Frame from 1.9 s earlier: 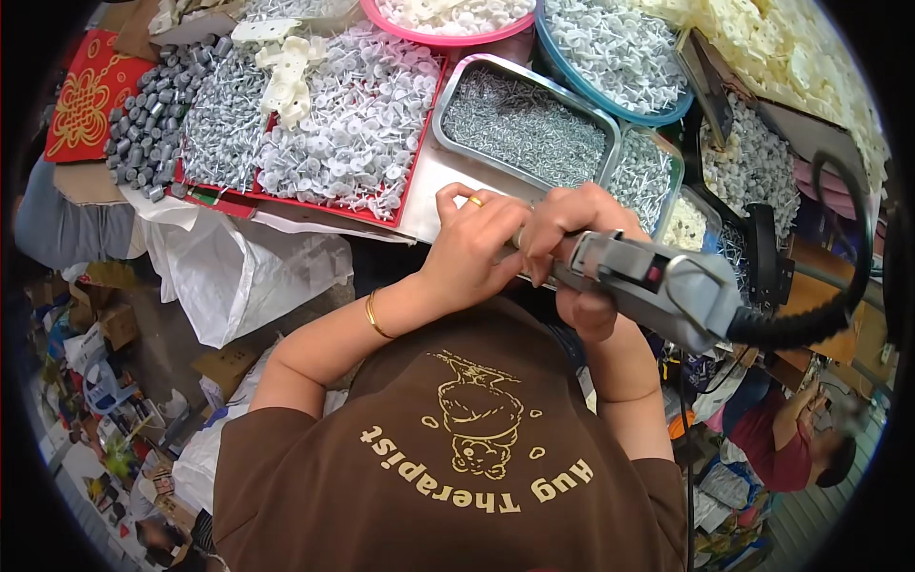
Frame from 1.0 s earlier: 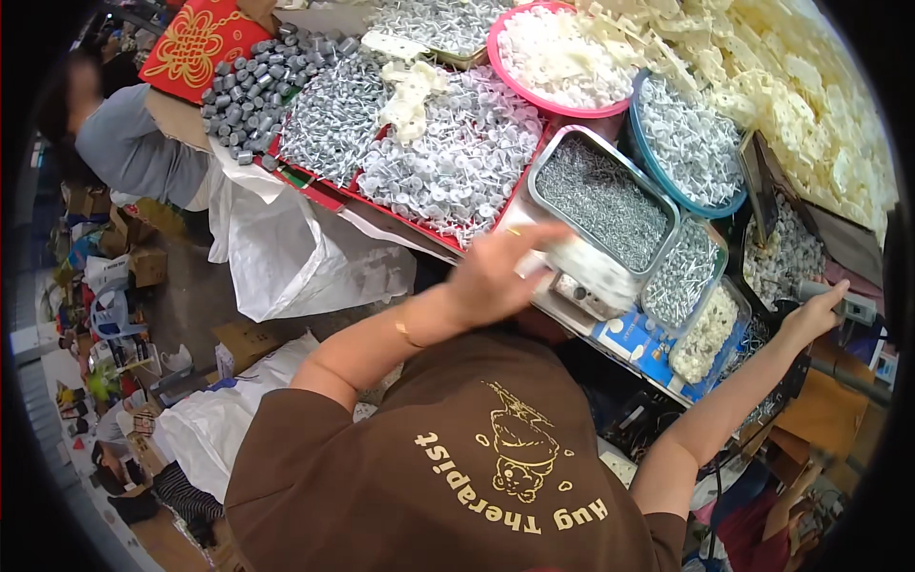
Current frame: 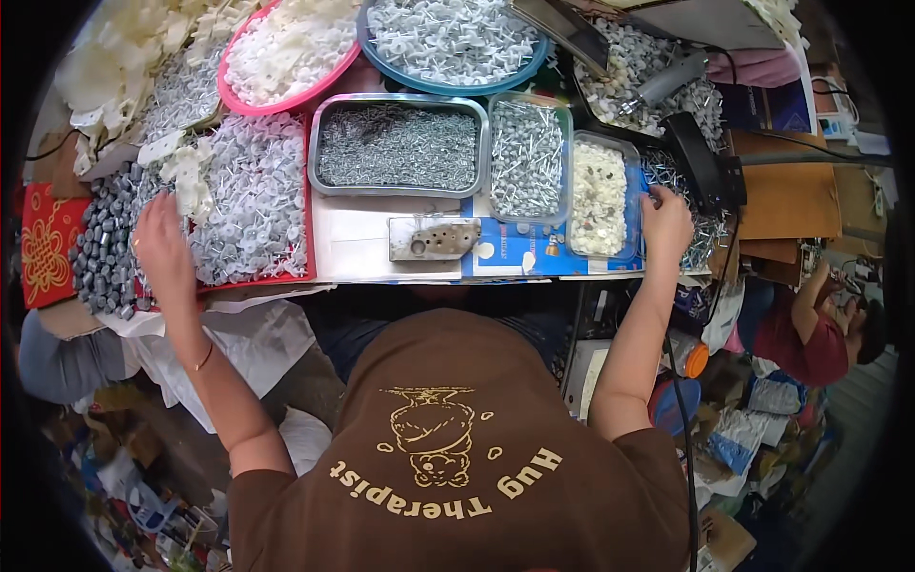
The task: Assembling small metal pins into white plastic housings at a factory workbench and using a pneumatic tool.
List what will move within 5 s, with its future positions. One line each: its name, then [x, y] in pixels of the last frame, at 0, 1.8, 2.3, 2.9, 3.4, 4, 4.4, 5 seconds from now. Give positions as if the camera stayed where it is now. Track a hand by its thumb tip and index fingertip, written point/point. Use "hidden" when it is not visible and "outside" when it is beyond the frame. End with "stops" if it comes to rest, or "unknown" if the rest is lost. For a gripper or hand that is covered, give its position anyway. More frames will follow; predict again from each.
white plastic housing base: hidden [448, 238] [451, 233] [451, 236] [436, 240] [415, 240] stops
thin metal axle: hidden [511, 218] [502, 233] hidden hidden [465, 267] stops
left hand: [165, 210]/[158, 198] [439, 232]/[435, 230] [433, 223]/[433, 224] [432, 228]/[431, 226] [430, 225]/[430, 225] [253, 166]/[242, 174] [290, 171]/[276, 167] [445, 237]/[441, 232]
right hand: [647, 197]/[656, 191] [519, 216]/[504, 207] [509, 227]/[490, 212] [495, 243]/[477, 231] [455, 284]/[458, 270] [515, 202]/[510, 193] [466, 229]/[467, 221] [492, 180]/[497, 159]

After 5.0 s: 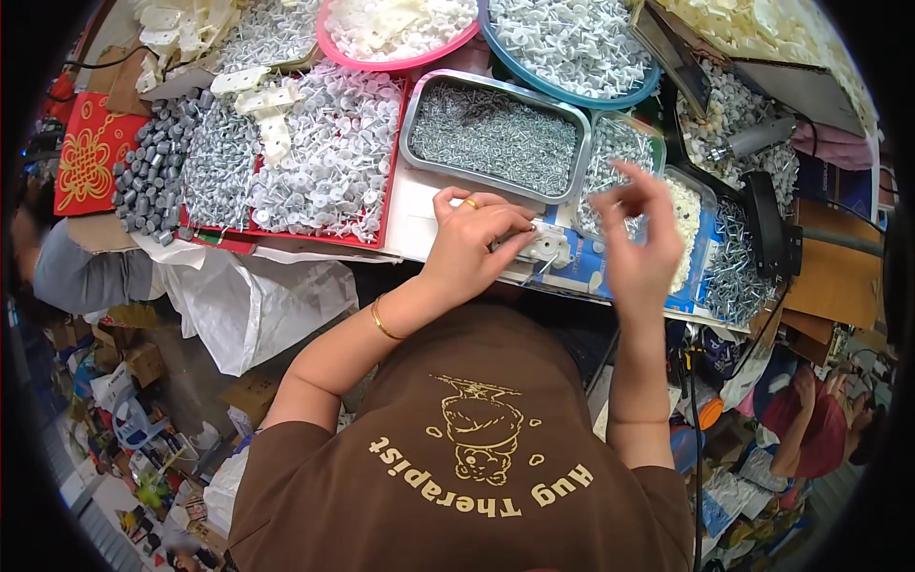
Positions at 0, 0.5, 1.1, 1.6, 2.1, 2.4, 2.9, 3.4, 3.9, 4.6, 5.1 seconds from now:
small white gear on shaft: hidden hidden [569, 162] [531, 173] [529, 195] [512, 217] hidden hidden hidden hidden hidden
small white plastic gear: hidden hidden hidden [509, 177] [509, 191] [507, 215] hidden hidden hidden hidden hidden
flat white gear with pin: hidden hidden hidden hidden hidden hidden hidden hidden hidden [507, 197] [520, 246]
left hand: [527, 239]/[524, 233] [532, 245]/[528, 242] [418, 43]/[416, 39] [489, 167]/[503, 164] [483, 186]/[499, 183] [495, 212]/[498, 209] [528, 245]/[522, 233] [308, 40]/[301, 39] [355, 55]/[342, 54] [496, 204]/[497, 189] [504, 262]/[511, 254]
right hand: [590, 196]/[600, 177] [606, 80]/[624, 87] [579, 164]/[578, 154] [550, 169]/[552, 166] [531, 190]/[542, 185] [535, 143]/[541, 137] [507, 173]/[513, 167] [506, 174]/[520, 170] [523, 156]/[525, 150] [519, 191]/[526, 178] [537, 235]/[531, 216]

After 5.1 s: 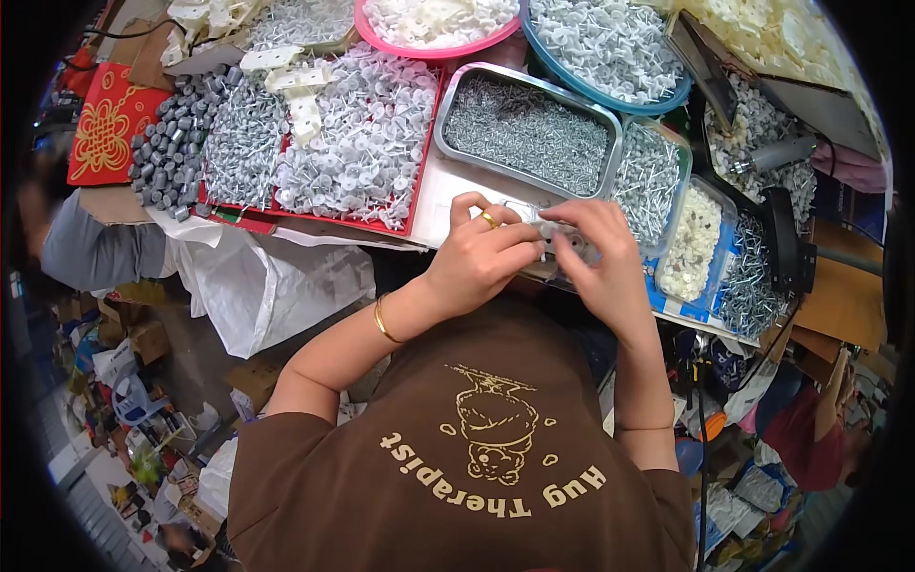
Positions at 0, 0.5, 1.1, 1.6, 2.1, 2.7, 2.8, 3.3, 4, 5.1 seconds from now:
white perforated housing cover: hidden hidden hidden hidden hidden hidden hidden hidden [645, 4] [656, 251]
grey metal cylinder weight: hidden hidden hidden hidden hidden hidden hidden hidden [195, 170] [581, 243]
left hand: [528, 256]/[536, 249] [540, 248]/[534, 241] [253, 156]/[246, 152] [249, 142]/[246, 133] [507, 234]/[517, 222] [526, 255]/[536, 251] [527, 250]/[527, 242] [458, 197]/[445, 172] [200, 166]/[188, 168] [567, 261]/[589, 212]
right hand: [563, 231]/[558, 212] [561, 243]/[558, 218] [616, 203]/[618, 192] [730, 151]/[737, 155] [576, 263]/[581, 258] [561, 245]/[570, 239] [590, 212]/[595, 208] [578, 1]/outside [639, 11]/[651, 1] [681, 236]/[661, 227]

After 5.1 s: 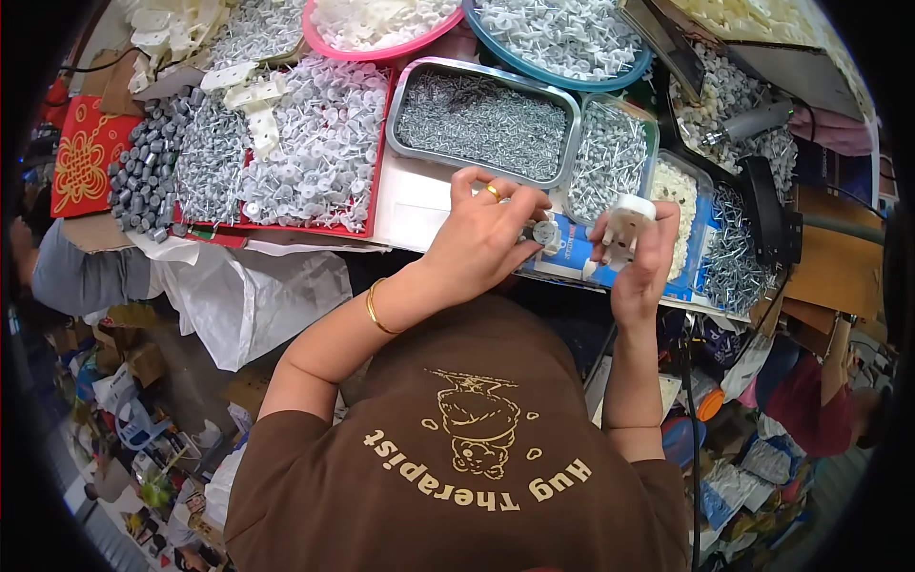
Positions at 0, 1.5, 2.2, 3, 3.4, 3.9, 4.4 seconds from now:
white perforated housing cover: [623, 232] [511, 228] [518, 229] stops
left hand: [533, 250]/[549, 198] [479, 250]/[477, 216] [501, 252]/[504, 206] [502, 252]/[511, 209] [503, 252]/[503, 209] [500, 250]/[504, 209] [506, 252]/[526, 201]
right hand: [648, 214]/[627, 207] [516, 247]/[519, 207] [542, 251]/[542, 211] stops

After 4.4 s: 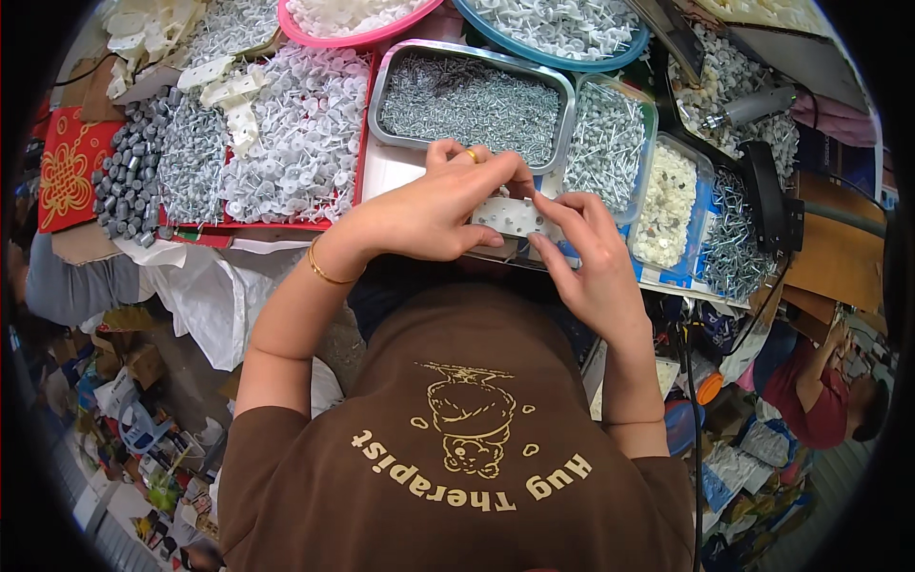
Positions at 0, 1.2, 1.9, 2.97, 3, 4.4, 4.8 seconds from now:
left hand: [499, 241]/[520, 187] [496, 241]/[493, 200] [497, 242]/[524, 178] [493, 241]/[494, 201] [493, 240]/[495, 199] [483, 231]/[500, 196] [477, 223]/[498, 196]
right hand: [541, 239]/[541, 195] [546, 234]/[539, 190] [537, 235]/[542, 196] [540, 242]/[541, 198] [540, 240]/[542, 195] [529, 239]/[541, 200] [519, 210]/[544, 198]

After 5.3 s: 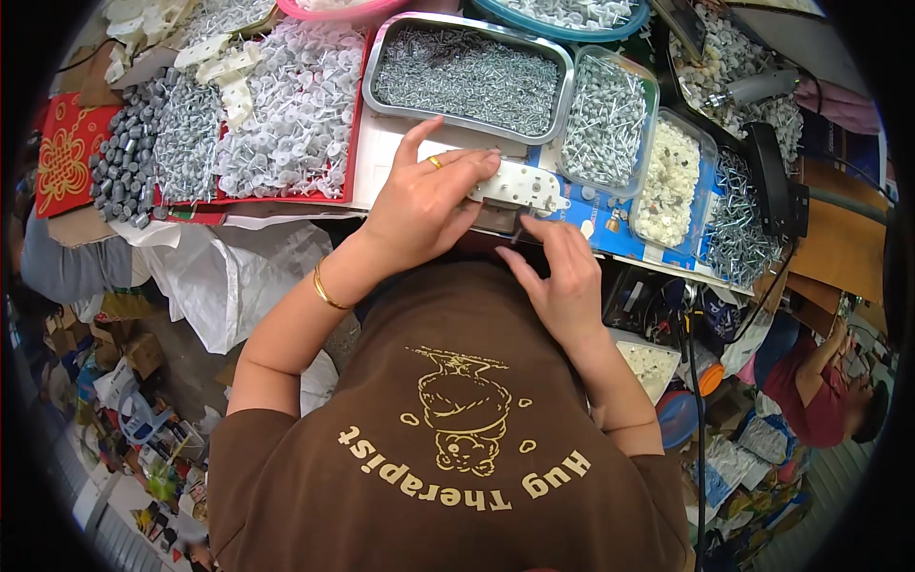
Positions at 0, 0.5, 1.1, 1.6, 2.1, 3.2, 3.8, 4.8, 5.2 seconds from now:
left hand: [470, 199]/[492, 168] [491, 200]/[481, 168] [467, 197]/[487, 161] [455, 123]/[455, 98] [453, 89]/[448, 88] [478, 178]/[466, 172] [473, 104]/[465, 99] [466, 202]/[473, 187] [519, 215]/[516, 200]
right hand: [509, 251]/[525, 222] [507, 229]/[524, 225] [663, 218]/[672, 217] [663, 199]/[660, 188] [551, 216]/[558, 202] [538, 159]/[540, 153] [524, 118]/[533, 113] [557, 180]/[560, 176] [623, 110]/[617, 103]

